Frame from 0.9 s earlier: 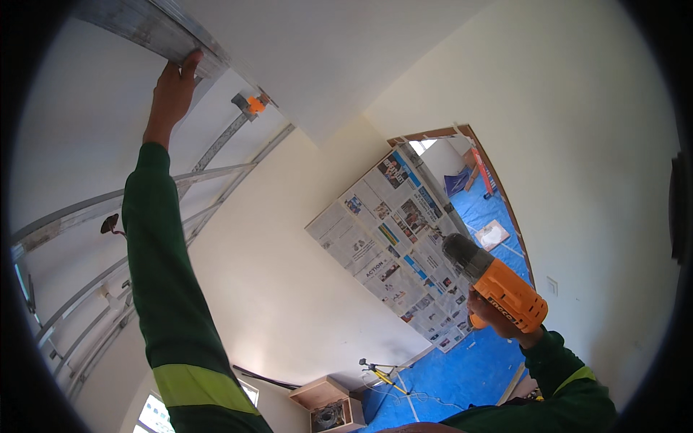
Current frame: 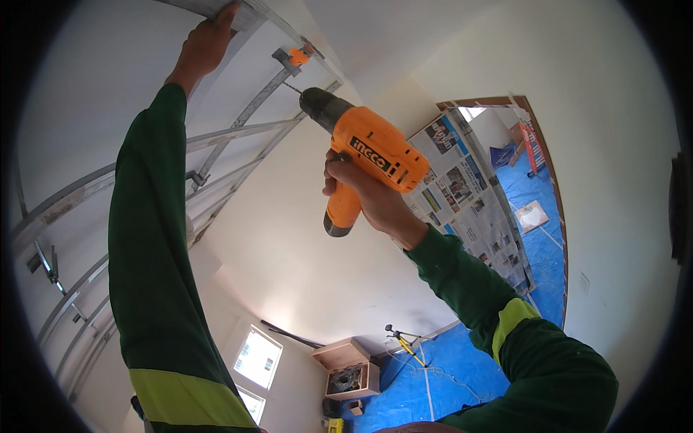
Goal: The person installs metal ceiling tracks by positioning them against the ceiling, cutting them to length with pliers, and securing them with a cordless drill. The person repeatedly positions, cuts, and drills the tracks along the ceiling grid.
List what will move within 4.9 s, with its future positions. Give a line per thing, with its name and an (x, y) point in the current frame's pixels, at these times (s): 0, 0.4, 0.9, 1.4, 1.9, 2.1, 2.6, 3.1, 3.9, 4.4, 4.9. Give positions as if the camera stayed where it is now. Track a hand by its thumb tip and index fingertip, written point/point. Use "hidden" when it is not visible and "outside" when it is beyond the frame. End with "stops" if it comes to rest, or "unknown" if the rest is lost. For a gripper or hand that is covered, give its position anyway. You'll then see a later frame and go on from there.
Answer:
orange cordless drill: (368, 146) (403, 164) (304, 80) (304, 72) stops
left hand: (215, 41)/(217, 30) (214, 36)/(216, 27) (216, 34)/(219, 25) (219, 31)/(217, 23) (220, 29)/(217, 19) (221, 28)/(216, 21) (221, 30)/(217, 25) (222, 31)/(217, 28) (228, 32)/(214, 26) stops
right hand: (332, 168)/(330, 161) (373, 189)/(368, 180) (271, 94)/(271, 94) (273, 86)/(272, 90) (275, 86)/(274, 90) (274, 86)/(273, 90) (273, 89)/(274, 87) (271, 91)/(272, 89) (277, 88)/(277, 88) stops

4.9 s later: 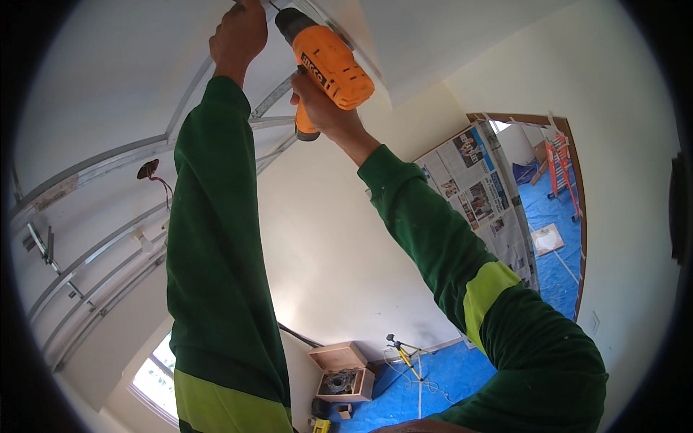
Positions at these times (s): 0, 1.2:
right hand: (295, 81)/(296, 85) (284, 69)/(282, 73)

